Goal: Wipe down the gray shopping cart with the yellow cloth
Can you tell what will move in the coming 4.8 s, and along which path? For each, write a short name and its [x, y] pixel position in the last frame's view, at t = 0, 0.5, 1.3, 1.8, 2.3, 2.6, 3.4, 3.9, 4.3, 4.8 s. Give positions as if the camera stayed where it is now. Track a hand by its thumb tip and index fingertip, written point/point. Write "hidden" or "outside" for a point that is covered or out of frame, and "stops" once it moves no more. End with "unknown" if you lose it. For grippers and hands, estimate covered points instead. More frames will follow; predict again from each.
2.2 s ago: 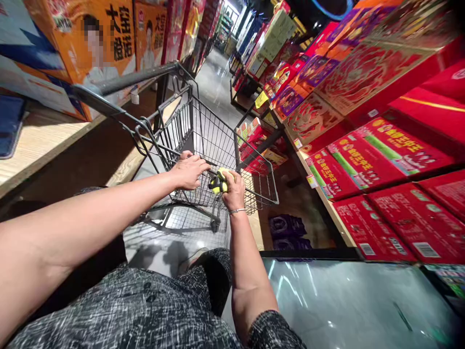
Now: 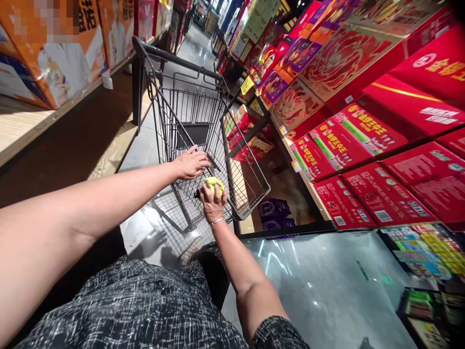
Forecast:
gray wire shopping cart: [202, 143] [197, 145] [193, 147] [191, 148] [192, 149] [195, 148] [189, 144] [191, 142] stops
yellow and dark gray cloth: [212, 185] [190, 209] [182, 218] [187, 211] [175, 212] [164, 216] [212, 199] [153, 204] [156, 202] [152, 207]
left hand: [202, 171]/[210, 168] [186, 171]/[201, 158] [176, 178]/[197, 167] [168, 171]/[185, 159] [169, 179]/[188, 176] [163, 176]/[182, 170] [154, 175]/[170, 173] [153, 168]/[161, 168] [149, 163]/[154, 157] [141, 157]/[145, 153]
right hand: [203, 201]/[196, 191] [184, 223]/[184, 226] [174, 234]/[173, 234] [189, 224]/[181, 219] [165, 230]/[164, 225] [150, 236]/[152, 228] [212, 211]/[203, 206] [150, 224]/[142, 224] [153, 220]/[148, 220] [149, 222]/[147, 222]

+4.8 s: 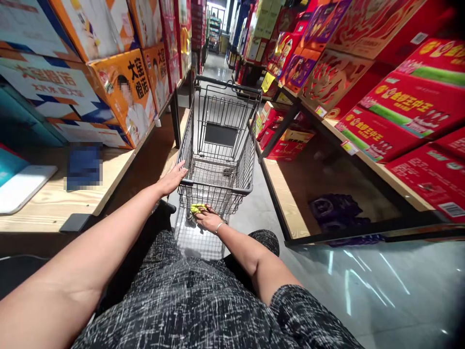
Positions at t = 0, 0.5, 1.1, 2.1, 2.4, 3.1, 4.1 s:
yellow and dark gray cloth: [198, 209] [201, 180] [212, 185] [201, 189] [209, 206] [205, 193] [239, 146]
left hand: [184, 168]/[187, 165] [179, 165]/[187, 166] [186, 178]/[190, 175] [189, 176]/[193, 170] [189, 183]/[190, 173] [188, 181]/[200, 172] [196, 184]/[201, 174]
right hand: [198, 222]/[196, 222] [203, 191]/[196, 188] [211, 198]/[203, 195] [202, 202]/[194, 200] [206, 218]/[207, 219] [209, 206]/[201, 202] [239, 154]/[236, 146]

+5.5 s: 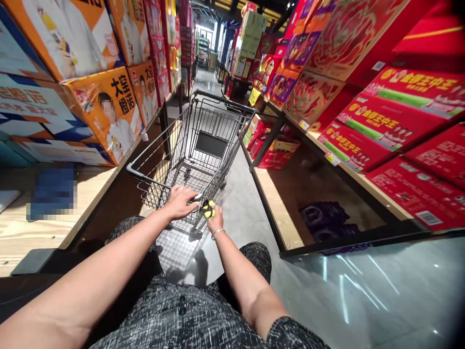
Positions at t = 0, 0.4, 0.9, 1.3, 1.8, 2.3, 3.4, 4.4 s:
gray wire shopping cart: [198, 160] [195, 158] [195, 163] [204, 171] [217, 173] [227, 176] [219, 174] [219, 175]
yellow and dark gray cloth: [209, 208] [214, 178] [219, 179] [221, 182] [199, 193] [222, 184] [181, 204] [192, 209]
left hand: [199, 203]/[199, 198] [201, 203]/[202, 197] [200, 205]/[201, 204] [187, 196]/[188, 204] [177, 189]/[178, 196] [173, 185]/[179, 187] [172, 179]/[177, 186] [177, 177]/[181, 183]
right hand: [211, 215]/[210, 205] [217, 173]/[212, 172] [221, 174]/[219, 174] [225, 186]/[218, 178] [205, 198]/[196, 190] [224, 192]/[221, 180] [186, 216]/[179, 217] [194, 220]/[189, 218]

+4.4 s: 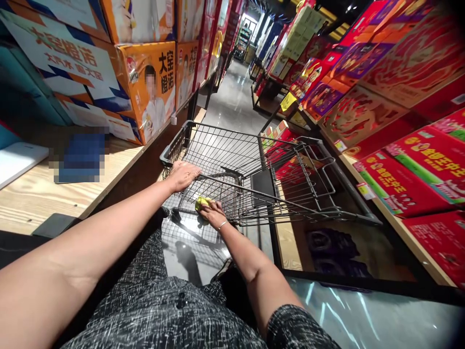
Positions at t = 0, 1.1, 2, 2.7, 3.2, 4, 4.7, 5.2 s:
yellow and dark gray cloth: [203, 205] [206, 176] [229, 182] [227, 195] [216, 207] [231, 214] [327, 216] [239, 214]
left hand: [200, 171]/[201, 177] [190, 178]/[197, 174] [207, 185]/[219, 179] [203, 170]/[204, 172] [227, 180]/[230, 181] [225, 186]/[227, 180] stops
right hand: [203, 216]/[198, 213] [205, 182]/[202, 175] [227, 194]/[222, 187] [227, 209]/[220, 204] [212, 220]/[210, 217] [229, 225]/[225, 225] [313, 224]/[313, 218] [238, 224]/[232, 219]

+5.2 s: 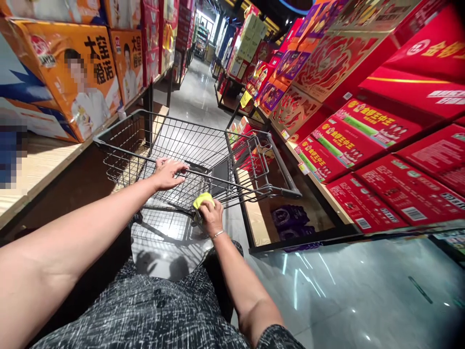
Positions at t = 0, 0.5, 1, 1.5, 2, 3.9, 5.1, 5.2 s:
gray wire shopping cart: [202, 168] [200, 165] [201, 166] [203, 166] [207, 161] [187, 157] [189, 155] [190, 154]
yellow and dark gray cloth: [203, 202] [264, 183] [240, 186] [242, 183] [239, 180] hidden [197, 181] [190, 185]
left hand: [185, 178]/[188, 171] [184, 177]/[187, 171] [186, 178]/[188, 171] [192, 182]/[195, 173] [190, 178]/[198, 162] [182, 177]/[183, 153] [183, 166]/[185, 146] [183, 165]/[185, 145]
right hand: [202, 211]/[197, 208] [266, 192]/[260, 184] [244, 199]/[236, 187] [247, 188]/[240, 182] [243, 184]/[239, 177] unknown

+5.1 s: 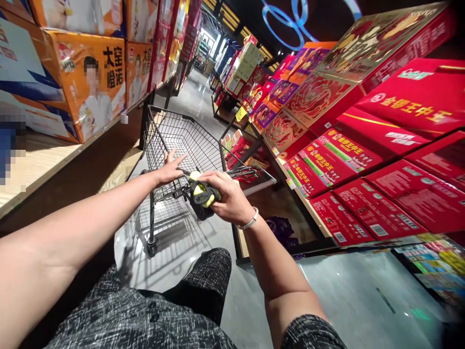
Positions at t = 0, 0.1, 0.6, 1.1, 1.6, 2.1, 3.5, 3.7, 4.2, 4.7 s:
gray wire shopping cart: [190, 165] [191, 163] [193, 165] [194, 163] [194, 165] [191, 168] [194, 170] [197, 170] [211, 179] [217, 185]
yellow and dark gray cloth: [203, 193] [199, 197] [269, 183] [244, 204] [241, 187] [257, 179] [237, 186] [224, 188] [246, 202] [223, 190]
left hand: [184, 175]/[187, 155] [184, 174]/[187, 155] [184, 174]/[186, 156] [182, 172]/[187, 154] [183, 175]/[185, 158] [181, 177]/[185, 157] [189, 188]/[190, 163] [179, 174]/[179, 156] [206, 189]/[208, 178] [186, 202]/[191, 196]
right hand: [206, 199]/[194, 187] [204, 211]/[190, 195] [267, 191]/[267, 180] [235, 208]/[253, 199] [246, 193]/[238, 183] [258, 182]/[256, 182] [239, 192]/[241, 189] [226, 198]/[229, 191] [243, 204]/[243, 191] [227, 203]/[224, 185]

